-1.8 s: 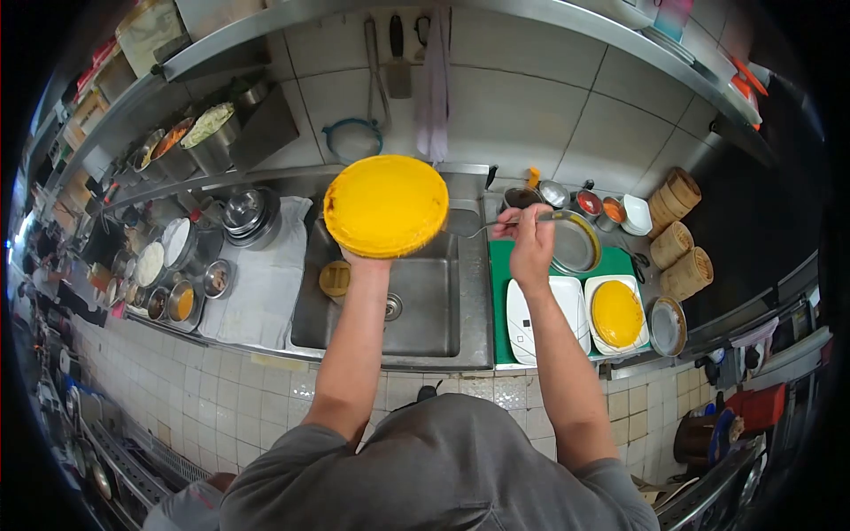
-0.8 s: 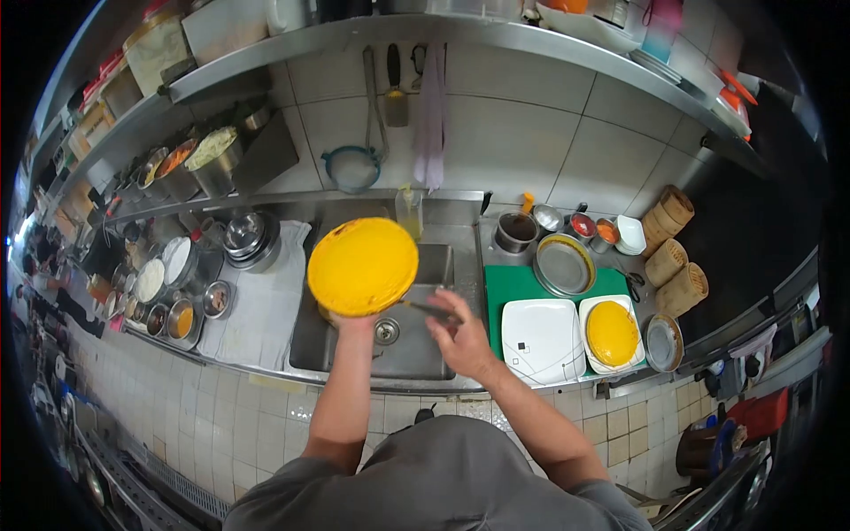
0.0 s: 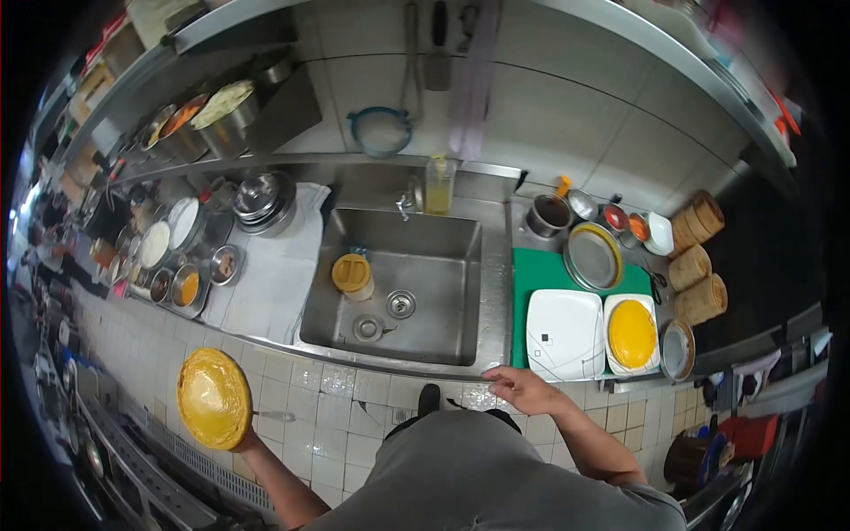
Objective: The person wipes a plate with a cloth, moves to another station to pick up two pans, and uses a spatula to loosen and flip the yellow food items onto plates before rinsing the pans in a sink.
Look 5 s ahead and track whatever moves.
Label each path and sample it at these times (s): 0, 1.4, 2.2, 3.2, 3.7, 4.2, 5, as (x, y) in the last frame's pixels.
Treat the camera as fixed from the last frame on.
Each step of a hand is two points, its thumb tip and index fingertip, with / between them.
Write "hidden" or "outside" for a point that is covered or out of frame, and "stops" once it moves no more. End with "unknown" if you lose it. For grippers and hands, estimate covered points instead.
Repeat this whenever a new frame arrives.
round yellow cake: (214, 397) (192, 399) (290, 275) (372, 212) (386, 236) (397, 242) (410, 274)
metal spatula: (275, 416) (253, 415) (375, 332) (441, 286) (508, 231) (490, 300) (499, 364)
left hand: (204, 426)/(200, 398) (189, 422)/(182, 402) (251, 289)/(266, 258) (325, 228)/(345, 194) (338, 238)/(367, 212) (350, 248)/(379, 218) (353, 273)/(393, 247)
right hand: (493, 388)/(487, 387) (505, 296)/(443, 351) (522, 417)/(521, 410) (427, 280)/(430, 278) (517, 218)/(511, 226) (484, 295)/(483, 292) (467, 335)/(463, 326)

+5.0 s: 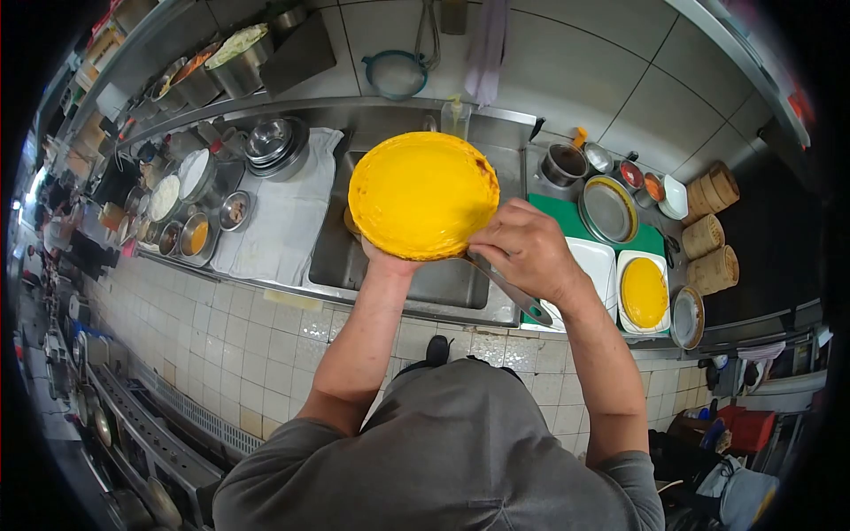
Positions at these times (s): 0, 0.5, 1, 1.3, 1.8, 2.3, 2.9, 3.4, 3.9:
round yellow cake: (424, 194) (427, 193) (386, 213) (336, 234) (286, 304) (308, 242) (359, 173) (367, 206) (439, 273)
metal spatula: (514, 292) (515, 294) (467, 304) (425, 307) (377, 343) (399, 272) (440, 209) (488, 162) (563, 296)
left hand: (365, 191)/(407, 166) (368, 188)/(409, 163) (333, 216)/(360, 190) (295, 239)/(321, 209) (248, 308)/(262, 275) (256, 257)/(272, 223) (311, 188)/(331, 156) (304, 225)/(328, 192) (409, 279)/(439, 253)
right hand: (482, 250)/(479, 239) (477, 247)/(476, 239) (524, 228)/(520, 226) (481, 230)/(476, 220) (497, 31)/(508, 30) (405, 282)/(402, 236) (416, 209)/(417, 207) (515, 138)/(504, 150) (557, 304)/(553, 297)

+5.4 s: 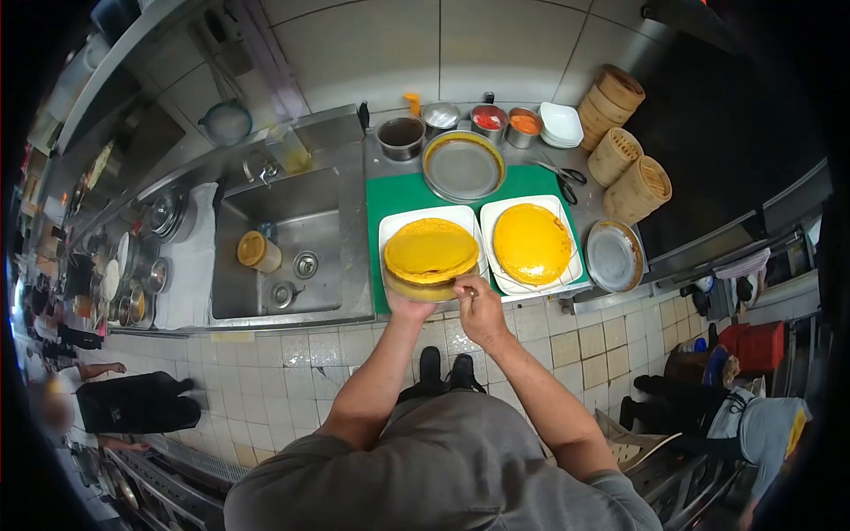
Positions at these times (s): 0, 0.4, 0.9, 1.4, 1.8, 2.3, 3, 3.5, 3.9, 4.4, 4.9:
metal spatula: (462, 291) (462, 288) (484, 326) (657, 316) (653, 276) (661, 252) (662, 286) (661, 306) (662, 278) (655, 272) (658, 272)
flat metal pan base: (418, 291) (420, 292) (439, 326) (529, 350) (590, 322) (594, 310) (610, 265) stops
metal pan ring: (614, 256) (614, 256) (614, 256) (614, 256) (614, 256) (631, 256) (639, 257) (635, 254) (642, 257) (657, 260) (650, 265)
left hand: (394, 257)/(418, 239) (397, 263)/(421, 246) (413, 321)/(437, 305) (522, 349)/(542, 328) (602, 328)/(602, 311) (604, 310)/(603, 306) (649, 256)/(636, 233) (661, 235)/(653, 218) (663, 241)/(661, 220) (674, 249)/(672, 228) (670, 254)/(664, 232)
right hand: (459, 289)/(462, 285) (458, 284)/(464, 281) (495, 327)/(495, 329) (684, 329)/(682, 324) (653, 293)/(651, 292) (663, 277)/(660, 274) (664, 310)/(661, 303) (673, 280)/(671, 267) (668, 291)/(663, 285) stops

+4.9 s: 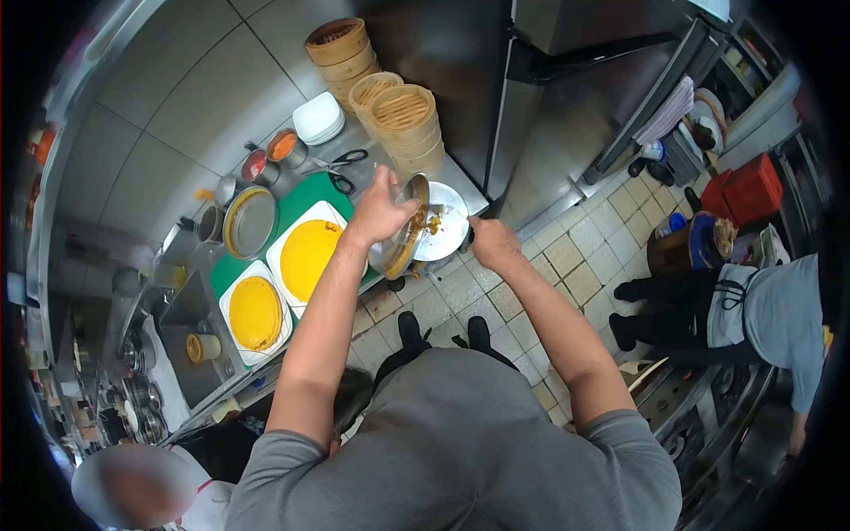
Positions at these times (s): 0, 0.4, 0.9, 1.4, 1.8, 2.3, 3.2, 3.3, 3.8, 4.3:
metal pan ring: (404, 228) (410, 212) (410, 207) (384, 205) (331, 175) (341, 163) stops
metal pan ring: (250, 222) (250, 222) (250, 222) (250, 222) (250, 222) (250, 222) (245, 218) (263, 209) (377, 217) (397, 212)
left hand: (409, 205)/(397, 178) (403, 207)/(395, 173) (399, 212)/(395, 177) (390, 243)/(364, 225) (312, 180)/(302, 188) (255, 205)/(245, 214) (230, 258)/(235, 252) (248, 247)/(251, 233) (361, 203)/(347, 183) (395, 187)/(395, 163)
right hand: (481, 235)/(477, 230) (476, 240)/(473, 236) (476, 244)/(472, 239) (482, 240)/(472, 230) (479, 234)/(471, 224) (478, 233)/(469, 220) (487, 239)/(482, 228) (489, 239)/(484, 228) (489, 230)/(482, 213) (476, 218)/(472, 209)

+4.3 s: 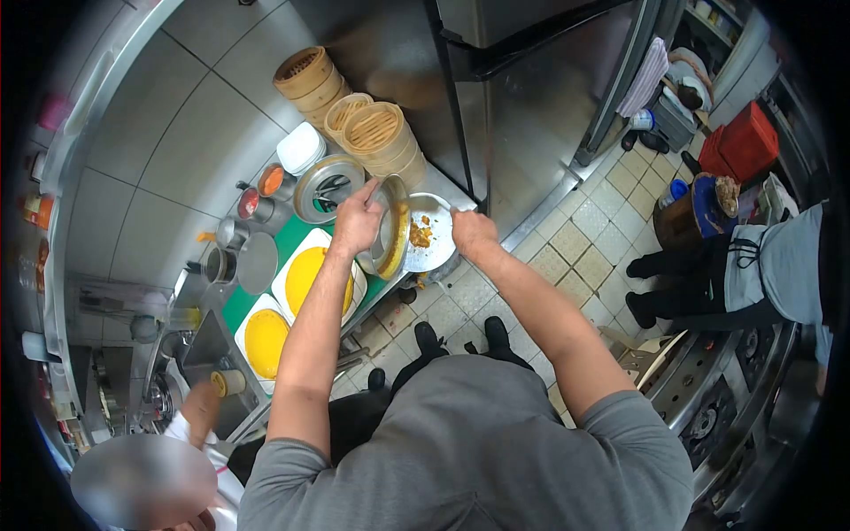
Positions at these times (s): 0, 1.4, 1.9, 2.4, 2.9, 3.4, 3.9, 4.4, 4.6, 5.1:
metal spatula: (442, 207) (432, 202) (436, 194) (432, 203) (433, 201) (431, 210) (434, 221) (448, 210) (447, 214) (425, 207)
metal pan ring: (385, 228) (388, 241) (384, 233) (381, 243) (383, 242) (383, 237) (390, 227) (371, 222) (364, 233) (359, 373)
left hand: (374, 205)/(372, 182) (380, 216)/(364, 199) (369, 219)/(366, 188) (369, 223)/(356, 201) (376, 216)/(363, 195) (369, 219)/(360, 197) (381, 243)/(362, 216) (383, 257)/(357, 233) (373, 264)/(343, 246) (343, 398)/(316, 386)
right hand: (463, 222)/(459, 213) (460, 220)/(455, 216) (461, 213)/(455, 207) (459, 222)/(453, 214) (460, 221)/(453, 213) (459, 227)/(456, 224) (461, 235)/(456, 232) (479, 225)/(473, 220) (472, 226)/(471, 226) (426, 217)/(426, 205)

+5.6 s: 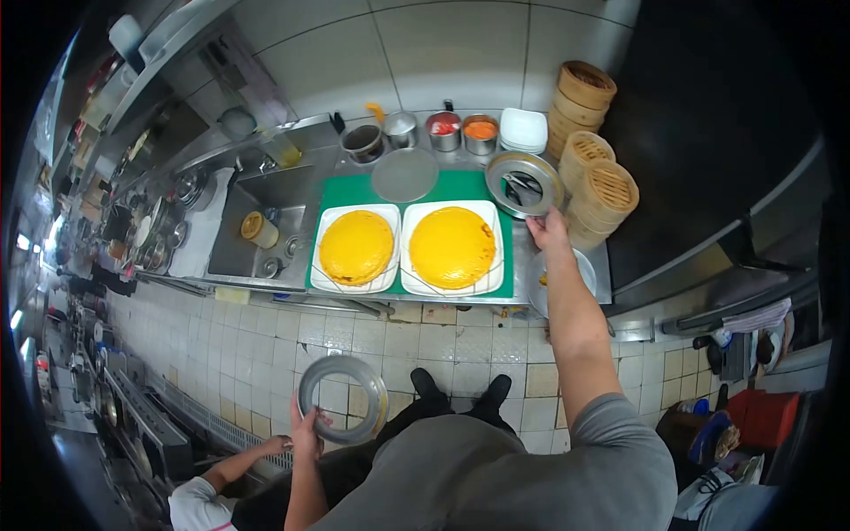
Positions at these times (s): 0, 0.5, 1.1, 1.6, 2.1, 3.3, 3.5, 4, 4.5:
metal spatula: (596, 294) (582, 308) hidden hidden hidden hidden hidden hidden hidden
metal pan ring: (523, 185) (484, 166) (398, 164) (398, 160) (343, 175) outside outside outside outside
metal pan ring: (343, 398) (290, 398) (270, 406) (270, 400) (271, 415) outside outside outside outside
flat metal pan base: (404, 175) (404, 175) (404, 175) (407, 168) (354, 179) (227, 527) outside outside outside
left hand: (314, 410)/(298, 391) (270, 410)/(264, 407) (254, 425)/(260, 425) (253, 421)/(262, 418) (263, 441)/(268, 437) outside outside outside outside
right hand: (546, 202)/(540, 204) (517, 187)/(510, 190) (435, 160)/(434, 163) (433, 149)/(431, 151) (376, 165)/(377, 165) (193, 517)/(194, 517) outside outside outside

